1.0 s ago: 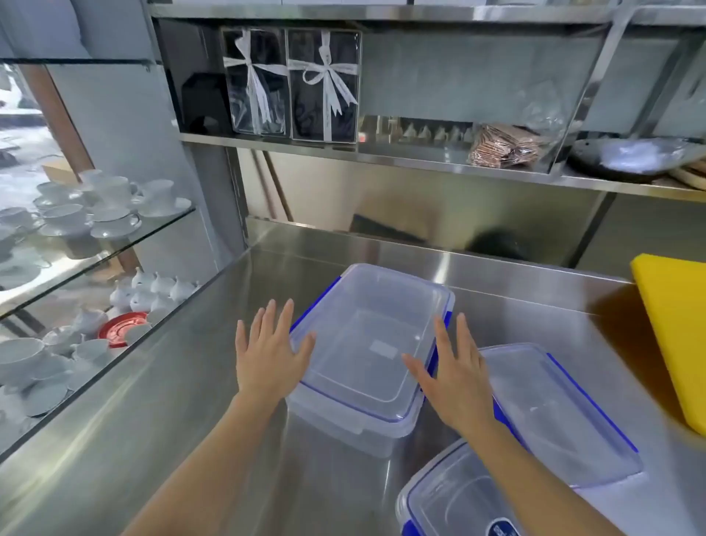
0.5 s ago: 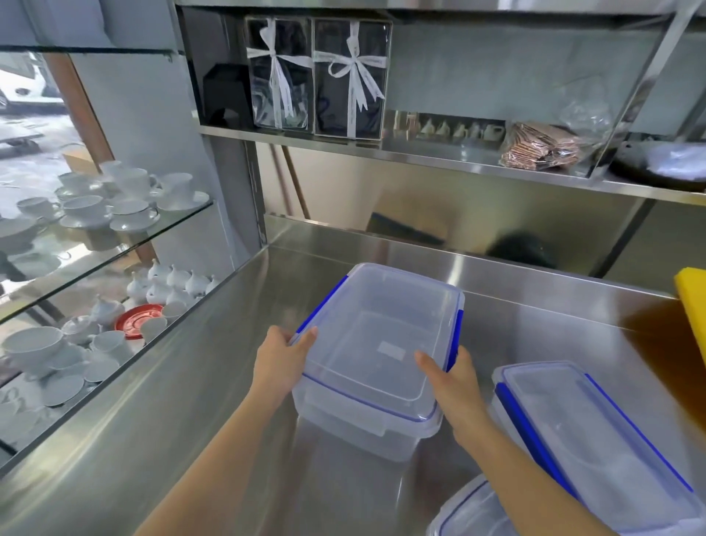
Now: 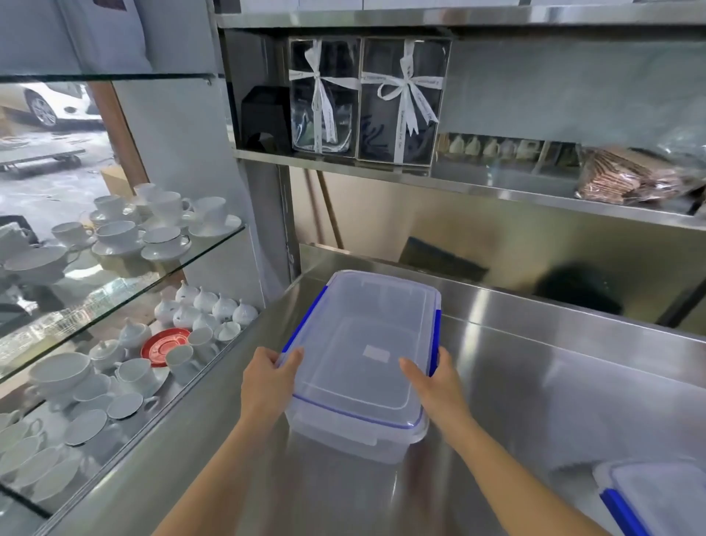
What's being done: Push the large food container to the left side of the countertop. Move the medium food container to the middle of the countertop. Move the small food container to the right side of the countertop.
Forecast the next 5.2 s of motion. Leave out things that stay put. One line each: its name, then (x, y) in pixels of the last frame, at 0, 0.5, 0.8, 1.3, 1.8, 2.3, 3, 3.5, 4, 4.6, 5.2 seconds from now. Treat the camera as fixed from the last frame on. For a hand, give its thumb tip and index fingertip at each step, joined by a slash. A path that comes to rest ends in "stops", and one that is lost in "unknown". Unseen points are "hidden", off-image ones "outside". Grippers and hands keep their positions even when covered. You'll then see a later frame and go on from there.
large clear food container with blue clips: (364, 356) (352, 325) (351, 324) (339, 320) stops
small clear food container with blue clips: (660, 503) (660, 503) (660, 503) (660, 503) (634, 529) (636, 517) (599, 462) (486, 364) (474, 348) (480, 344) (480, 344)
left hand: (297, 344)/(280, 367) (295, 314)/(282, 330) (293, 313)/(272, 312) (503, 419)/(470, 369) outside outside/(648, 488) (604, 458)/(589, 448) (465, 351)/(458, 348) (448, 334)/(440, 337) (571, 476)/(521, 429) outside
right hand: (397, 356)/(420, 341) (381, 319)/(403, 311) (386, 320)/(409, 307) (558, 433)/(591, 393) outside outside (701, 497)/(704, 502) (531, 359)/(530, 365) (509, 340)/(512, 356) (595, 467)/(595, 441) outside

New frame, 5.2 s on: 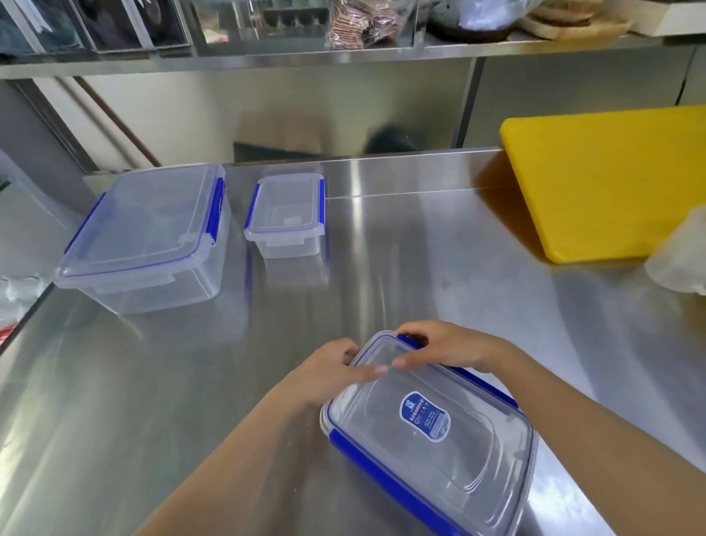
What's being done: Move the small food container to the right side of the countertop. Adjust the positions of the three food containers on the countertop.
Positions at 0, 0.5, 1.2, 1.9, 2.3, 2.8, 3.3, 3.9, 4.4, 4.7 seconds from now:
small clear food container with blue clips: (287, 212) (287, 212) (287, 212) (287, 212) (287, 212) (287, 212) (291, 215) (322, 207) (339, 211) (339, 211)
clear food container with blue label on lid: (430, 433) (396, 346) (399, 290) (378, 211) (407, 214) (472, 208) stops
left hand: (390, 369)/(365, 367) (357, 324)/(336, 316) (370, 315)/(354, 292) (352, 212)/(341, 204) (390, 210)/(378, 196) (463, 203)/(441, 191) (273, 204)/(250, 203) (312, 199)/(285, 195) (176, 165)/(161, 166) (107, 237)/(78, 253)
right hand: (387, 361)/(387, 351) (418, 283)/(428, 290) (423, 292)/(431, 267) (397, 205)/(400, 184) (431, 202)/(437, 190) (499, 195)/(506, 188) (329, 198)/(341, 189) (335, 196)/(341, 181) (258, 188)/(274, 174) (179, 214)/(215, 197)

